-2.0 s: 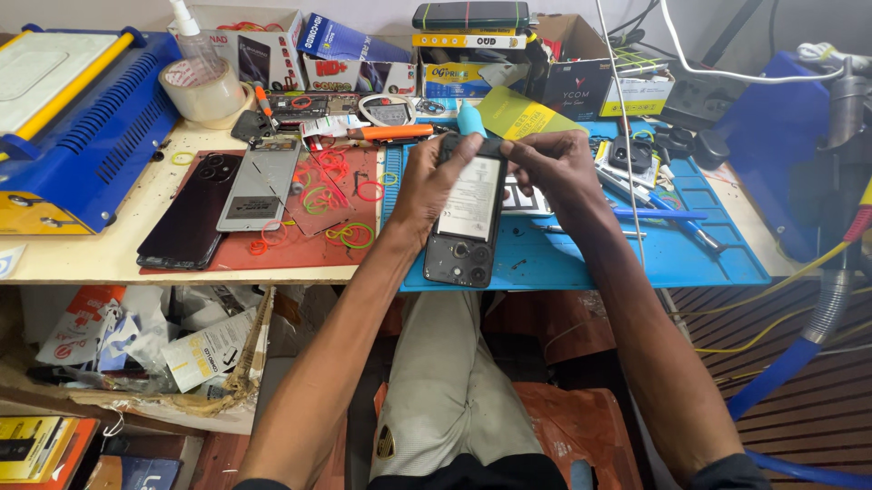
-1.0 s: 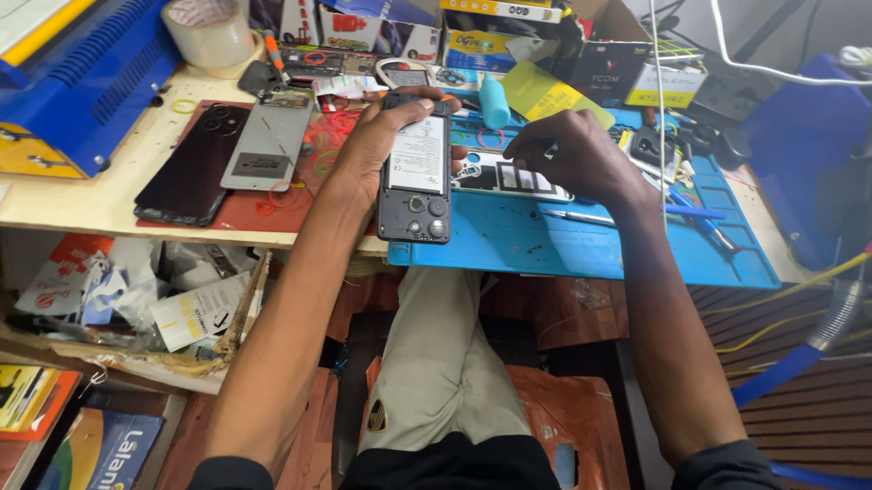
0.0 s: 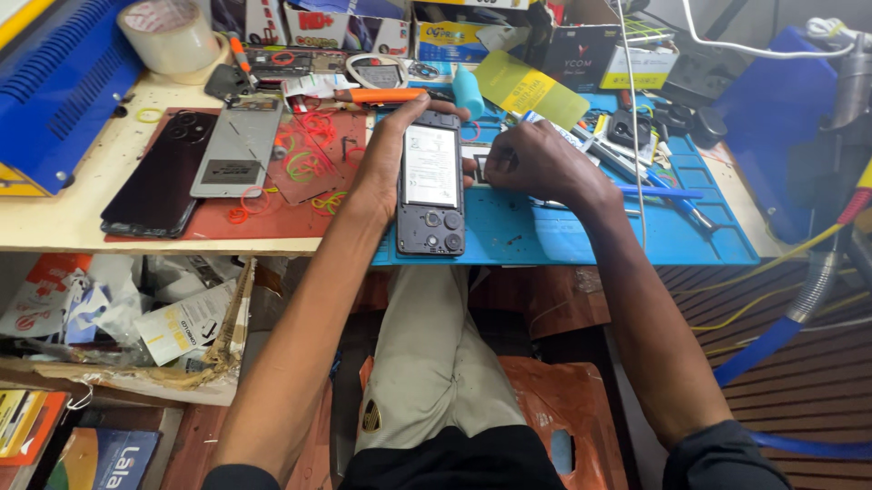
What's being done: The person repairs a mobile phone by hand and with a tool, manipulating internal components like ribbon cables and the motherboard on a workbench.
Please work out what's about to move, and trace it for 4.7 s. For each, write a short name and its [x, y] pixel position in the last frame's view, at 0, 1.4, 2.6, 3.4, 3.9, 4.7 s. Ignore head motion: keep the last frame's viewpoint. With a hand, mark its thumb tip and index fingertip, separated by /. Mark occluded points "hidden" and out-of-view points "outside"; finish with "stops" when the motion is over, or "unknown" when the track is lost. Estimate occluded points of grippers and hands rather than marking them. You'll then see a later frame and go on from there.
opened black phone with white battery label: [431, 182] [459, 197] [456, 200] [447, 185] [439, 170] [354, 164]
left hand: [424, 92]/[461, 112] [440, 92]/[476, 121] [448, 102]/[485, 134] [411, 96]/[450, 108] [420, 74]/[457, 94] [335, 67]/[376, 91]
right hand: [494, 172]/[495, 163] [489, 125]/[491, 120] [488, 133]/[483, 132] [577, 67]/[580, 47] [568, 127]/[564, 106] [487, 140]/[480, 122]

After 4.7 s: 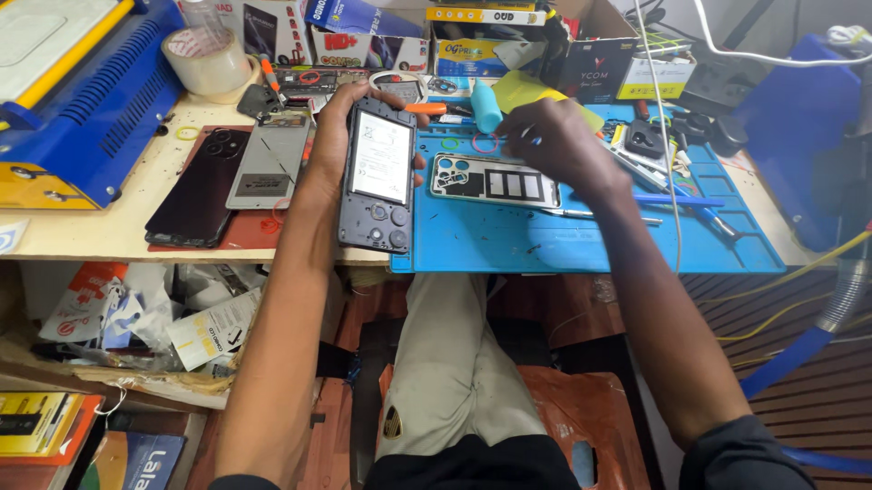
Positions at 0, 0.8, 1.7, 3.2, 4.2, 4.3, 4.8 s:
opened black phone with white battery label: [379, 174] [512, 181] [501, 180] [459, 194] [461, 199] stops
grey pen-shaped electric screwdriver: [636, 167] [636, 167] [735, 26] [617, 70] [603, 78] stops
left hand: [363, 83]/[400, 105] [535, 80]/[559, 113] [515, 85]/[540, 115] [463, 100]/[498, 126] [461, 101]/[492, 127] [461, 100]/[497, 126] [464, 104]/[499, 131]
right hand: [507, 150]/[500, 132] [663, 142]/[671, 132] [740, 72]/[751, 66] [564, 92]/[576, 74] [538, 103]/[558, 84] stops

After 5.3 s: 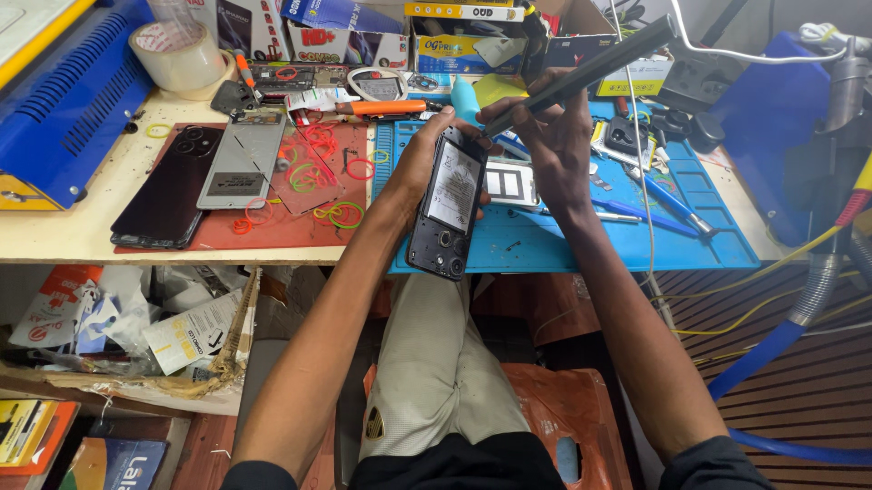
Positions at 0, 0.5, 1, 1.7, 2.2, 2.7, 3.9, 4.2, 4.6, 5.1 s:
opened black phone with white battery label: [448, 200] [441, 193] [403, 157] [393, 148] [420, 119] [439, 101] [461, 111] [460, 114] [449, 117] [437, 118]
grey pen-shaped electric screwdriver: [582, 75] [595, 73] [486, 135] [466, 147] [502, 95] [518, 90] [504, 112] [517, 93] [532, 79] [575, 68]
left hand: [447, 107]/[483, 135] [433, 95]/[474, 126] [347, 81]/[406, 84] [303, 78]/[386, 77] [339, 74]/[394, 71] [460, 133]/[437, 70] [481, 156]/[454, 93] [472, 149]/[451, 93] [468, 143]/[448, 92] [455, 144]/[436, 93]
right hand: [517, 107]/[535, 83] [537, 96]/[552, 77] [494, 169]/[496, 151] [473, 171]/[486, 158] [479, 146]/[480, 144] [489, 129]/[494, 135] [485, 148]/[487, 131] [493, 144]/[489, 128] [519, 118]/[508, 78] [545, 95]/[547, 55]

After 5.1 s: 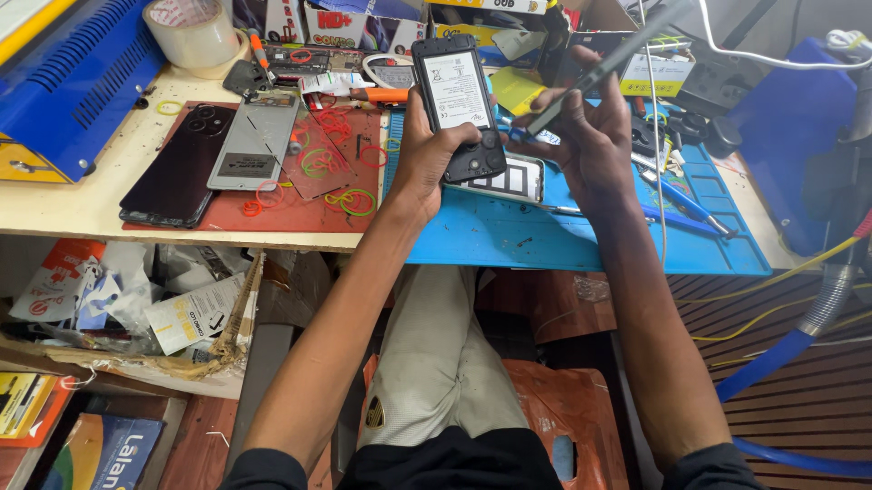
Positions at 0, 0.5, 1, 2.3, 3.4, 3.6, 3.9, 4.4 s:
grey pen-shaped electric screwdriver: [606, 64] [593, 70] [607, 75] [599, 85] [601, 84] [600, 82] [601, 81] [610, 78]
left hand: [476, 136]/[459, 82] [481, 144]/[462, 84] [483, 149]/[460, 82] [482, 155]/[458, 73] [482, 159]/[459, 76] [482, 160]/[458, 79] [482, 159]/[457, 76] [481, 141]/[464, 82]
right hand: [574, 90]/[578, 49] [564, 97]/[576, 62] [547, 105]/[589, 63] [533, 115]/[573, 78] [536, 113]/[575, 78] [531, 114]/[574, 77] [531, 114]/[572, 74] [543, 106]/[581, 67]

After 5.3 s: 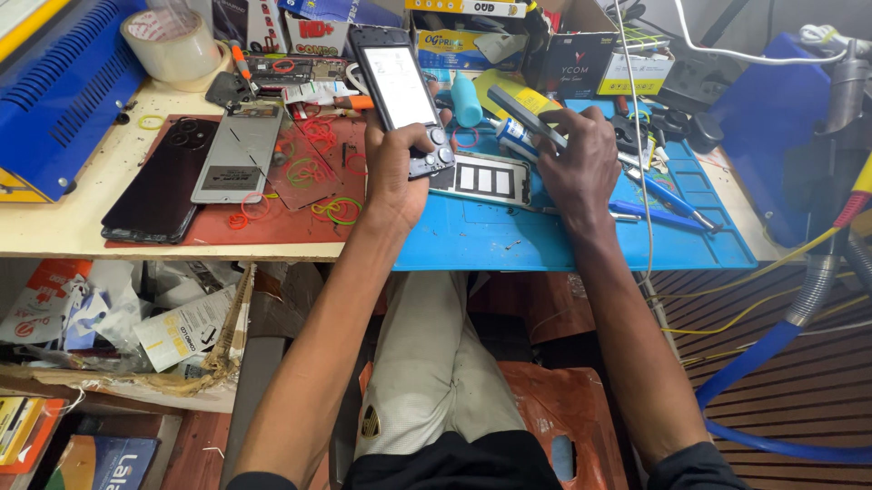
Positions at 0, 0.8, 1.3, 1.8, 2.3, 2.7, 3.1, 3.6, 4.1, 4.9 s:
opened black phone with white battery label: [401, 101] [432, 121] [430, 144] [452, 146] [412, 134] [415, 136] [438, 141] [538, 123] [553, 147] [545, 161]
grey pen-shaped electric screwdriver: [529, 118] [541, 126] [537, 128] [534, 139] [534, 128] hidden hidden hidden [624, 149] [623, 173]
blue and white glue tube: [519, 139] [519, 139] [519, 139] [519, 139] [519, 139] [557, 121] [554, 122] [555, 133] [557, 146] [557, 146]
left hand: [425, 143]/[421, 88] [394, 87]/[400, 96] [364, 107]/[414, 93] [403, 97]/[460, 93] [355, 97]/[408, 81] [363, 94]/[418, 82] [394, 89]/[451, 84] [537, 38]/[567, 57] [593, 90]/[581, 117] [588, 106]/[575, 125]
right hand: [536, 140]/[546, 118] [547, 144]/[555, 116] [523, 121]/[525, 101] [503, 126]/[501, 109] [515, 145]/[521, 119] [556, 129]/[564, 101] [545, 126]/[558, 95] [571, 127]/[577, 106] [643, 187]/[643, 164] [672, 168]/[648, 144]

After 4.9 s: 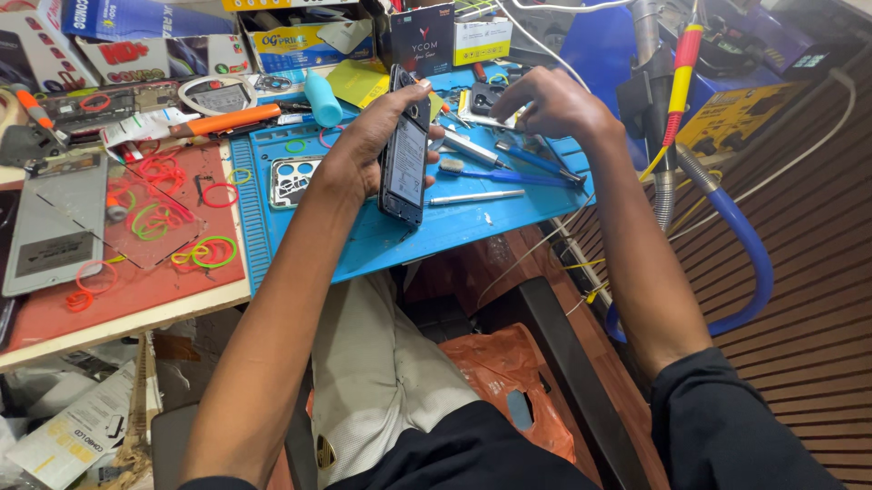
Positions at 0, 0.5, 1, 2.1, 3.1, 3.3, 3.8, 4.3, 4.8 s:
opened black phone with white battery label: [405, 147] [382, 148] [394, 143] [348, 150] [453, 150] [448, 146] [350, 179] [336, 192] [340, 189]
black plastic phone part: [488, 99] [486, 98] [478, 69] hidden hidden hidden hidden hidden hidden
flat phone battery with yellow edge: [485, 110] [485, 110] hidden [453, 104] [480, 116] stops
left hand: [425, 84]/[425, 104] [396, 80]/[405, 104] [410, 77]/[419, 98] [358, 84]/[373, 113] [467, 72]/[478, 98] [459, 64]/[473, 96] [289, 92]/[359, 97] [281, 106]/[343, 119] [293, 99]/[348, 92]
right hand: [525, 127]/[500, 109] [501, 118]/[489, 85] [498, 86]/[490, 63] [477, 84]/[460, 67] [521, 122]/[514, 106] [518, 114]/[509, 101] [406, 107]/[402, 86] [337, 115]/[347, 85] [339, 107]/[347, 80]

